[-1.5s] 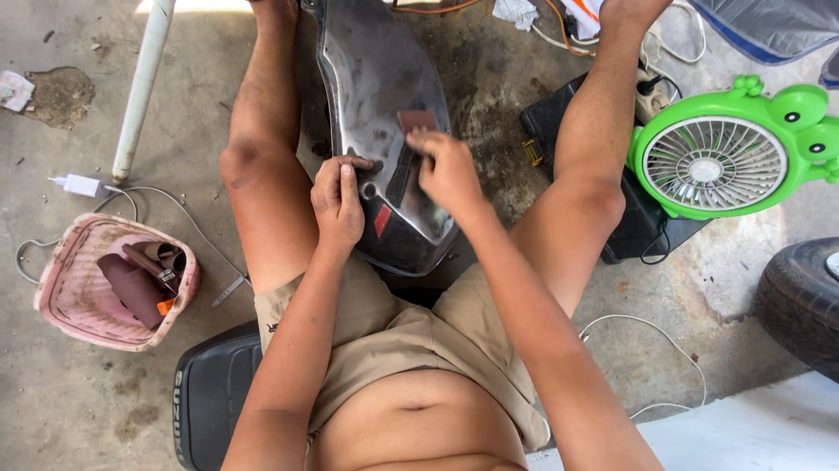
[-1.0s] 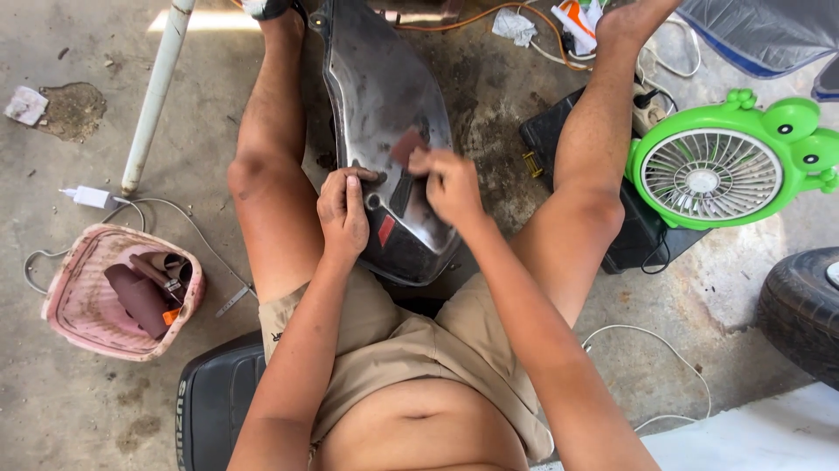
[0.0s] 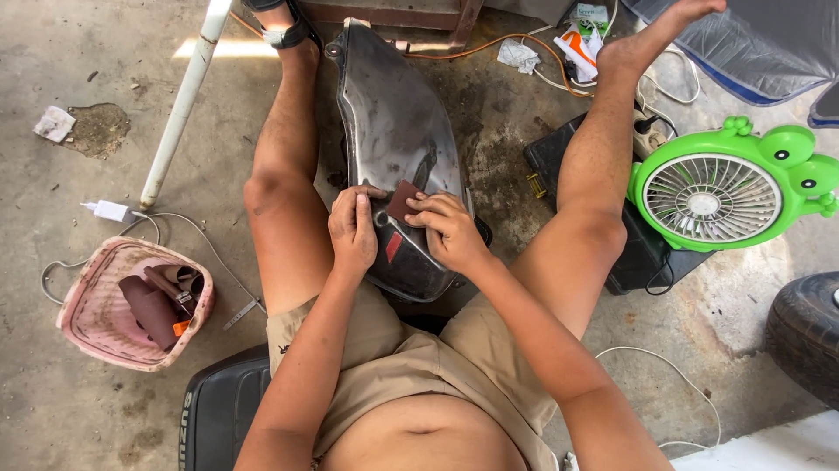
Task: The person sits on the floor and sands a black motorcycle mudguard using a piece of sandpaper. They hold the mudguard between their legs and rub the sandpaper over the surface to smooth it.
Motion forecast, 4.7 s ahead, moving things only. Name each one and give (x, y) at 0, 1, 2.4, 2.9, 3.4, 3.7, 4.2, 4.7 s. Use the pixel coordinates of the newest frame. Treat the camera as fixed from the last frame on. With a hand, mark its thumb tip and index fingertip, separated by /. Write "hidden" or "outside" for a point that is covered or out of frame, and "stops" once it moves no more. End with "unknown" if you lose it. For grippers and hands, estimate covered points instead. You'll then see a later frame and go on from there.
reddish-brown sandpaper piece: (405, 203) (405, 212) (405, 204) (415, 179) (422, 171) (410, 201) (409, 205) (408, 211)
right hand: (432, 214)/(406, 223) (430, 221)/(407, 231) (429, 225)/(402, 223) (437, 198)/(415, 195) (441, 190)/(419, 186) (431, 220)/(407, 217) (432, 228)/(407, 223) (431, 227)/(405, 228)

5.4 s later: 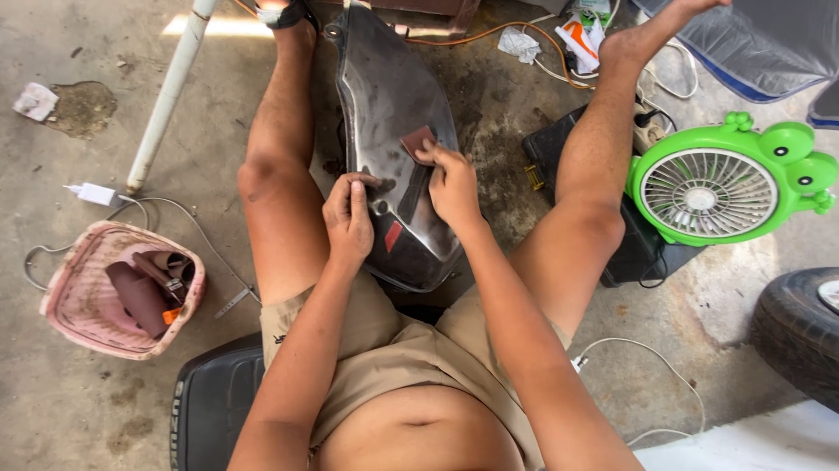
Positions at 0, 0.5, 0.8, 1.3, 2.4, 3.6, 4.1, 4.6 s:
reddish-brown sandpaper piece: (419, 144) (420, 149) (403, 201) (409, 183) (407, 184) (402, 206) (406, 200) (405, 179)
left hand: (355, 181)/(377, 184) (356, 181)/(378, 185) (356, 180)/(378, 185) (353, 181)/(373, 179) (354, 185)/(357, 167) stops
right hand: (439, 160)/(418, 154) (442, 176)/(419, 162) (423, 231)/(392, 217) (425, 217)/(398, 195) (428, 212)/(400, 200) (424, 234)/(396, 218) (419, 237)/(395, 216) (419, 211)/(395, 196)

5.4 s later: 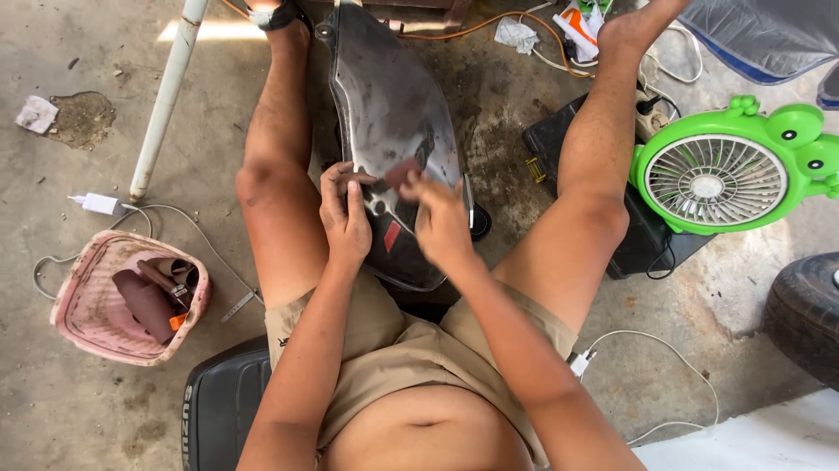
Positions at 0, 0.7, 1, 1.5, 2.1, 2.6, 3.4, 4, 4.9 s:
reddish-brown sandpaper piece: (404, 175) (455, 223) (463, 223) (464, 218) (446, 184) (437, 182) (442, 161) (426, 184) (425, 176)
right hand: (425, 198)/(401, 192) (466, 234)/(466, 219) (478, 234)/(487, 215) (475, 229)/(485, 211) (461, 208)/(447, 187) (443, 215)/(419, 185) (436, 195)/(423, 159) (419, 218)/(407, 183) (426, 214)/(407, 174)

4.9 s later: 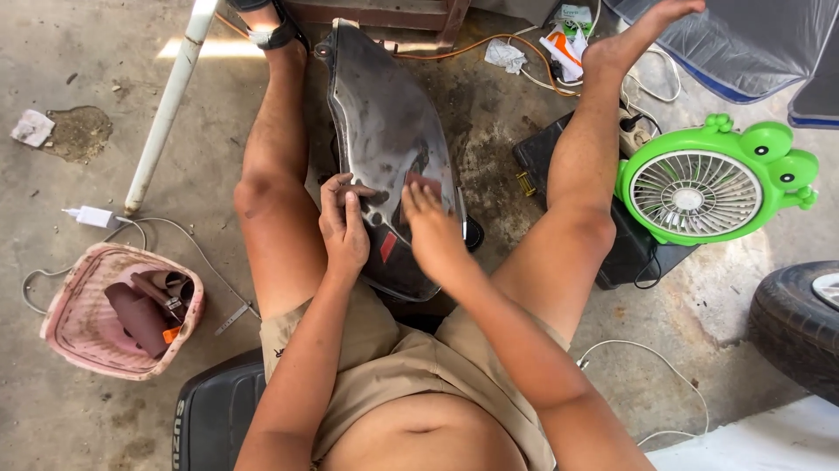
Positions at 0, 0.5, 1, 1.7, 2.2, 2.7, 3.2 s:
reddish-brown sandpaper piece: (422, 190) (423, 169) (429, 162) (426, 199) (426, 192) (426, 198) (425, 202)
right hand: (423, 225)/(405, 188) (429, 203)/(408, 171) (429, 193)/(414, 163) (391, 235)/(411, 202) (405, 218)/(410, 194) (404, 224)/(410, 203) (400, 235)/(410, 211)

